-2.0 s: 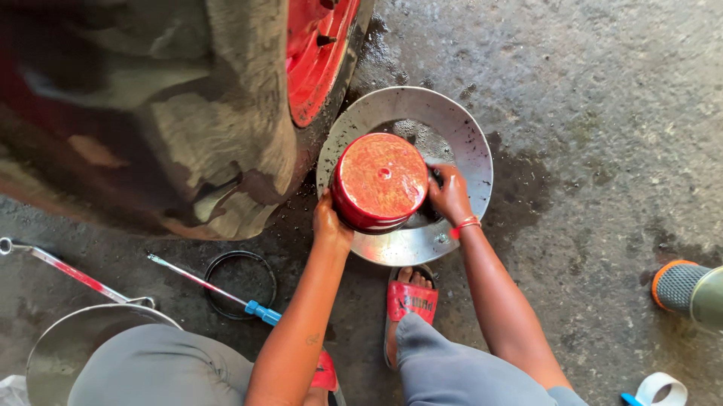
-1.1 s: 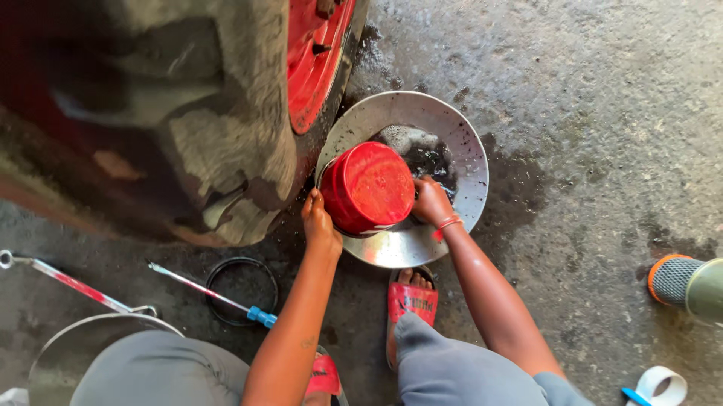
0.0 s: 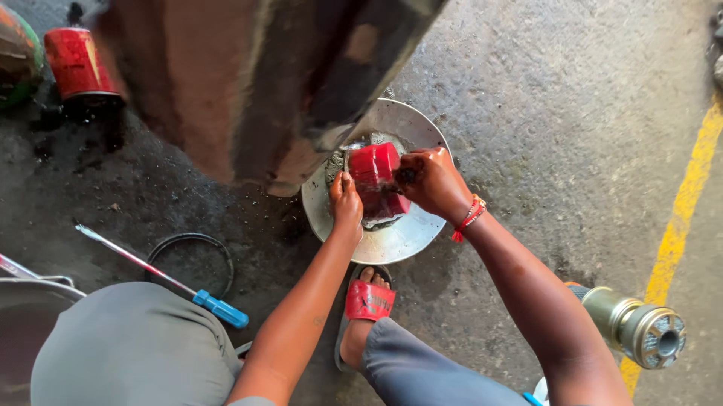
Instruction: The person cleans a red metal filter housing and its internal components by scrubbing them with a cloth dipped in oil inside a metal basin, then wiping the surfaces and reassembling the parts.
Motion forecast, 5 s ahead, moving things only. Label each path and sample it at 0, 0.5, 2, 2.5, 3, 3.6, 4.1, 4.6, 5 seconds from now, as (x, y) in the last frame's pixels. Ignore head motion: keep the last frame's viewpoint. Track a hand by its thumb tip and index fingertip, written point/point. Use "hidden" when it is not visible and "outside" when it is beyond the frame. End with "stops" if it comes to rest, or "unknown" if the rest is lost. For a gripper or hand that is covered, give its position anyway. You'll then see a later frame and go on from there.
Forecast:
black oily cloth: (407, 176) (420, 172) (413, 189) (399, 225) (426, 191) (418, 157) (455, 158) (454, 199) (422, 211)
left hand: (345, 176)/(344, 171) (341, 175)/(346, 171) (319, 176)/(325, 169) (318, 168)/(325, 163) (345, 162)/(352, 159) (352, 175)/(358, 172) (338, 174)/(353, 167) (355, 184)/(367, 178) (337, 168)/(344, 171)
right hand: (399, 179)/(406, 175) (410, 169)/(421, 176) (393, 211)/(391, 185) (411, 214)/(396, 205) (417, 194)/(416, 177) (415, 162)/(422, 156) (437, 152)/(451, 163) (448, 177)/(440, 177) (408, 212)/(407, 204)

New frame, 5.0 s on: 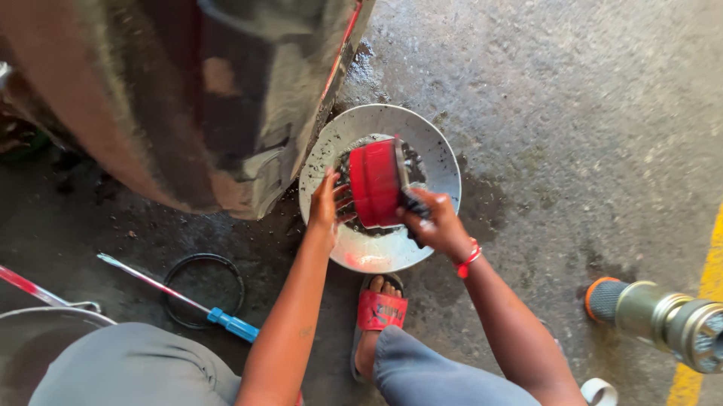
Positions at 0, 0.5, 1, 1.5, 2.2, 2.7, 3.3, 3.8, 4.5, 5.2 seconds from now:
red metal filter housing bowl: (377, 184) (366, 169) (371, 176) (372, 175) (377, 190) (379, 185) (379, 177) (384, 184) (395, 183) (398, 171)
black oily cloth: (415, 210) (441, 176) (420, 183) (402, 186) (371, 192) (371, 196) (380, 198) (399, 204) hidden hidden
left hand: (331, 175)/(343, 176) (332, 188)/(340, 171) (333, 200)/(335, 160) (345, 194)/(337, 152) (361, 208)/(345, 168) (358, 206)/(342, 165) (352, 198)/(340, 156) (365, 205)/(344, 158) (366, 203)/(350, 160) (372, 196)/(355, 149)
right hand: (399, 212)/(399, 204) (439, 182)/(441, 167) (375, 217)/(384, 185) (399, 215)/(392, 200) (379, 211)/(383, 209) (368, 185)/(364, 170) (394, 220)/(389, 202) (386, 236)/(379, 203) (367, 257)/(365, 209) (350, 252)/(359, 195)

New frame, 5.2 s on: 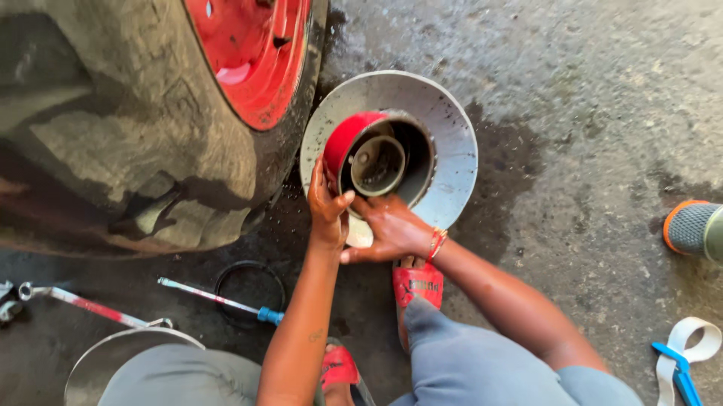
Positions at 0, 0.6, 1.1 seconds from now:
right hand: (346, 258)/(348, 195) (409, 195)/(399, 177) (355, 253)/(349, 195)

